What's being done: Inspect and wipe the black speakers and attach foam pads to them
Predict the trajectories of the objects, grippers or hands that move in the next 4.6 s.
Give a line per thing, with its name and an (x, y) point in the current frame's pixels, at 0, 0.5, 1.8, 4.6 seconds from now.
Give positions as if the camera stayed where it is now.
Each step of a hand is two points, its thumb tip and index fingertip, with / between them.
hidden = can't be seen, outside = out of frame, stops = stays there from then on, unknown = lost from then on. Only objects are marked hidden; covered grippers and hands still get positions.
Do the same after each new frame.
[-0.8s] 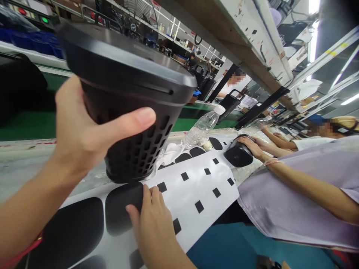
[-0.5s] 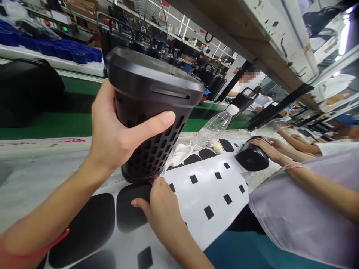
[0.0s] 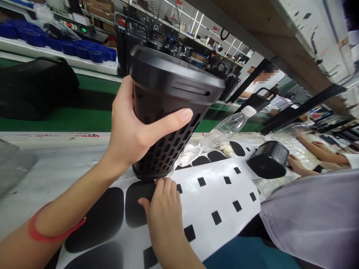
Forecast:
black speaker with slotted grille: (168, 112) (178, 114) (181, 107) (193, 115)
black rounded foam pad: (139, 203) (135, 205) (150, 230) (267, 181)
left hand: (191, 113)/(162, 82) (194, 108)/(174, 84) (197, 96)/(185, 97) (191, 81)/(186, 89)
right hand: (145, 200)/(155, 187) (147, 199)/(148, 194) (177, 226)/(164, 230) (268, 194)/(256, 176)

